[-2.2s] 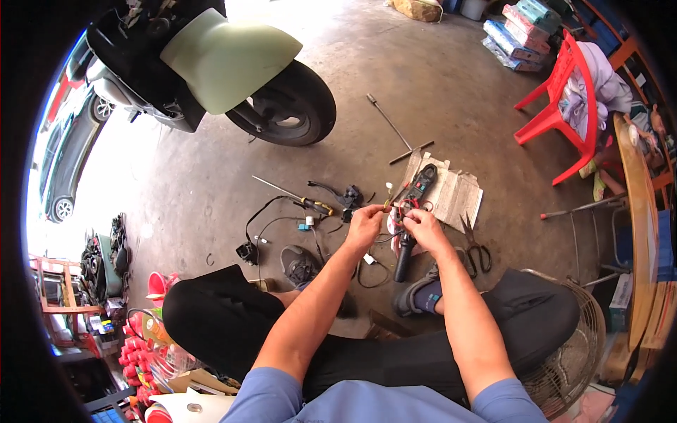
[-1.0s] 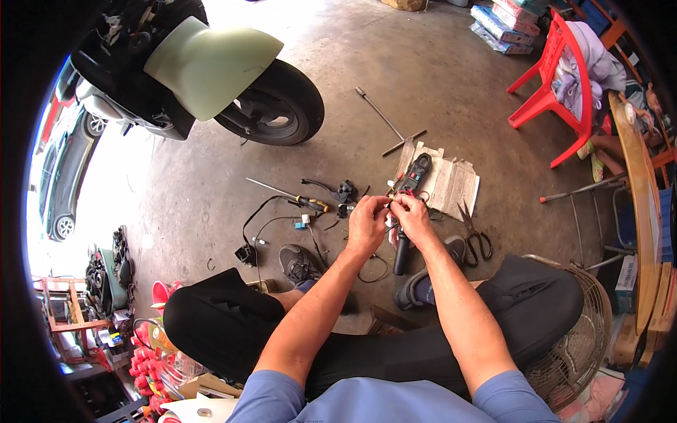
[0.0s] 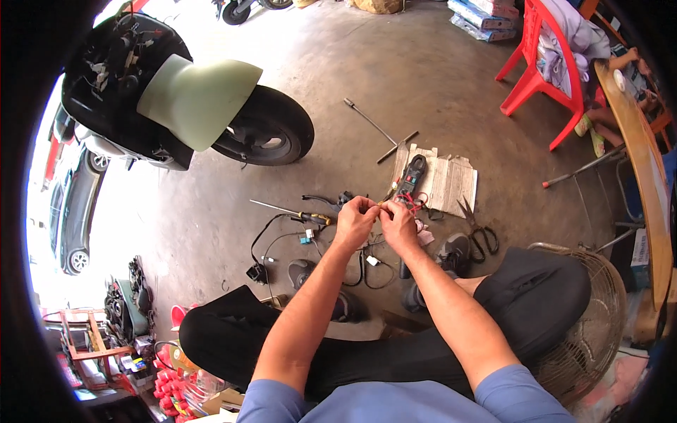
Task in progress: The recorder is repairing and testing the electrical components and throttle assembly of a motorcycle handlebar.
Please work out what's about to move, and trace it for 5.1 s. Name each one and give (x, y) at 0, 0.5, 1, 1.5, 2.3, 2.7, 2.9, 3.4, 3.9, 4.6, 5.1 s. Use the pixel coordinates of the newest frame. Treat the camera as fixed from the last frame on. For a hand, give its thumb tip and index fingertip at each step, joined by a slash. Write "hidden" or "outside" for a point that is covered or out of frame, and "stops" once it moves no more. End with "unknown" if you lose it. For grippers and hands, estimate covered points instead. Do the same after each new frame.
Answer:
cable with white plug connector: (379, 206) (365, 209) (356, 214) (357, 217) (355, 221) (357, 219) (358, 221) (359, 219) (359, 220) (359, 222) (352, 221)
roll of black electrical tape: hidden hidden hidden (352, 221) (364, 234) (357, 229) (356, 224) (355, 219) (353, 214) (366, 232) (359, 226)
left hand: (376, 206)/(373, 207) (362, 211)/(360, 217) (353, 224)/(350, 221) (355, 227)/(349, 227) (349, 224)/(343, 224) (349, 225)/(344, 224) (349, 226)/(344, 225) (355, 224)/(350, 223) (356, 226)/(351, 226) (351, 232)/(348, 227) (347, 229)/(344, 227)
right hand: (383, 209)/(384, 207) (366, 215)/(366, 213) (358, 221)/(357, 211) (356, 220)/(353, 215) (366, 212)/(361, 211) (360, 224)/(361, 224) (360, 226)/(362, 222) (361, 222)/(364, 217) (362, 221)/(363, 216) (359, 213)/(357, 209) (363, 229)/(364, 223)

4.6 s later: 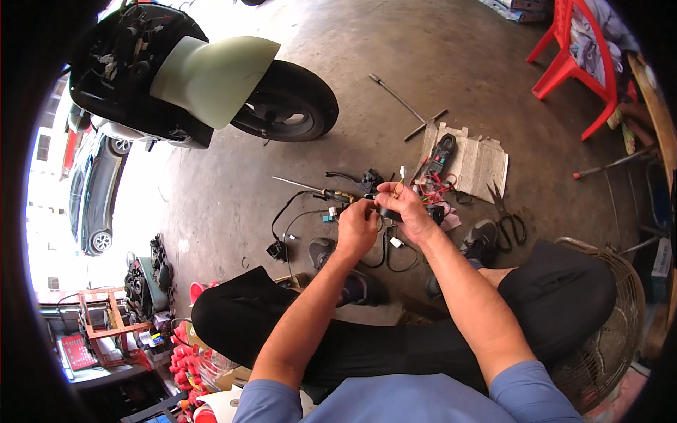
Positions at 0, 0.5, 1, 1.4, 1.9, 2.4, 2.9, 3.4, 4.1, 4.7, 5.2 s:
roll of black electrical tape: (389, 214) (383, 206) (377, 197) (389, 218) (386, 208) (378, 195) (378, 197) (393, 212) (384, 204) (383, 202) (388, 214)
left hand: (374, 212)/(371, 207) (370, 208)/(368, 206) (382, 209)/(382, 213) (374, 209)/(372, 207) (374, 206)/(372, 208) (379, 205)/(375, 208) (384, 208)/(384, 216) (376, 207)/(372, 208) (379, 205)/(373, 207) (387, 209)/(387, 216) (374, 204)/(373, 206)
right hand: (383, 193)/(381, 188) (387, 209)/(389, 204) (388, 203)/(385, 197) (391, 192)/(386, 186) (386, 205)/(390, 204) (390, 200)/(390, 195) (392, 189)/(382, 191) (386, 200)/(388, 199) (388, 202)/(391, 201) (394, 188)/(383, 189) (391, 199)/(388, 195)

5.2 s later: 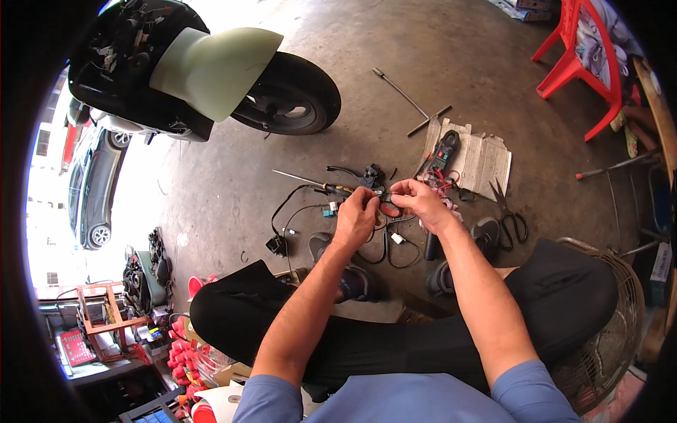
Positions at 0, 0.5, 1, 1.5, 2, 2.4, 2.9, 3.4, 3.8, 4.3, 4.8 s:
roll of black electrical tape: (390, 209) (388, 202) (385, 202) (379, 191) (379, 193) (377, 190) (393, 205) (390, 202) (393, 197) (384, 193) (382, 193)
left hand: (376, 199)/(376, 201) (376, 199)/(373, 201) (376, 201)/(372, 200) (386, 202)/(389, 209) (387, 203)/(391, 208) (390, 206)/(391, 211) (378, 202)/(375, 197) (382, 202)/(374, 199) (380, 199)/(374, 199) (386, 200)/(385, 205) (389, 203)/(393, 209)

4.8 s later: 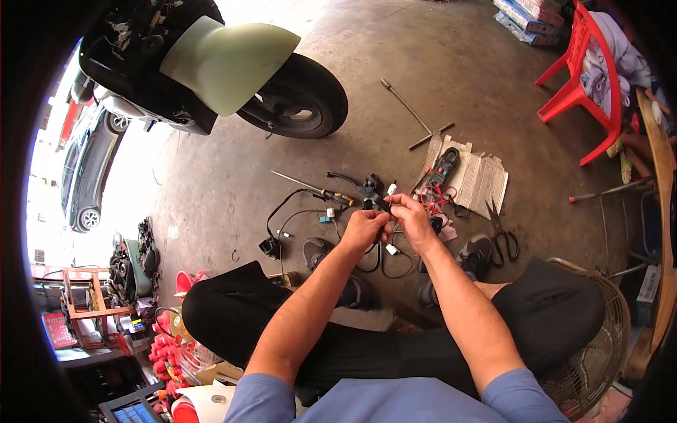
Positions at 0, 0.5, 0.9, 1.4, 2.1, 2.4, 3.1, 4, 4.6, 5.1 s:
roll of black electrical tape: (382, 204) (378, 203) (379, 207) (387, 210) (381, 207) (385, 206) (382, 203) (377, 206) (380, 206) (379, 221)
left hand: (388, 214)/(391, 220) (380, 214)/(381, 223) (377, 213)/(373, 218) (377, 216)/(370, 226) (386, 215)/(386, 224) (390, 213)/(392, 222) (392, 218)/(393, 224) (381, 213)/(380, 222) (375, 211)/(370, 213) (377, 211)/(374, 213)
right hand: (392, 208)/(386, 203) (385, 200)/(385, 195) (382, 216)/(383, 209) (380, 221)/(389, 198) (391, 211)/(391, 206) (394, 210)/(394, 202) (388, 202)/(387, 206) (384, 212)/(386, 204) stops

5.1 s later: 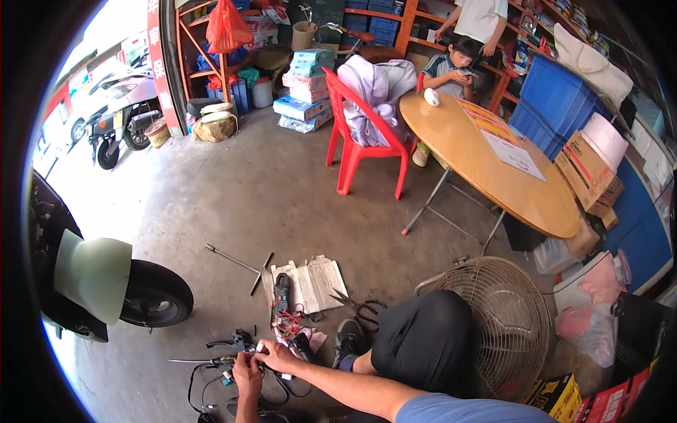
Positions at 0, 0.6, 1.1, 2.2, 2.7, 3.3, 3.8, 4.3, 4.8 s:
cable with white plug connector: (256, 354) (257, 351) (249, 355) (249, 354) (251, 354) (251, 351) (250, 355) (249, 350) (246, 342)
roll of black electrical tape: (259, 363) (254, 357) (248, 355) (248, 351) (248, 352) hidden hidden (257, 356) (259, 351)
right hand: (257, 355)/(260, 350) (258, 350)/(265, 347) (253, 358)/(256, 353) (255, 360)/(254, 354) (252, 362)/(253, 359) (254, 357)/(254, 355) (256, 360)/(255, 358) (260, 349)/(260, 336) (193, 190)/(186, 158)

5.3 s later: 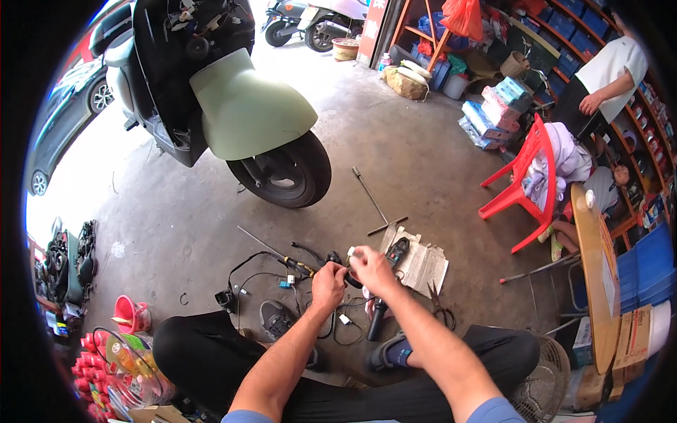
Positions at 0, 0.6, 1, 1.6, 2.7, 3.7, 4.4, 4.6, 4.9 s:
cable with white plug connector: (347, 265) (352, 282) (349, 278) (353, 280) (362, 271) (363, 280) stops
roll of black electrical tape: (353, 278) (357, 292) (353, 284) (356, 285) (364, 305) hidden (409, 308) stops
left hand: (344, 269)/(341, 273) (348, 284)/(345, 284) (349, 276)/(349, 281) (352, 281)/(349, 281) (363, 278)/(362, 280) (362, 288)/(357, 289) (367, 287)/(355, 284) stops
right hand: (355, 257)/(359, 253) (354, 293)/(357, 285) (356, 288)/(359, 281) (358, 288)/(360, 282) (365, 289)/(369, 291) (372, 274)/(367, 278) stops

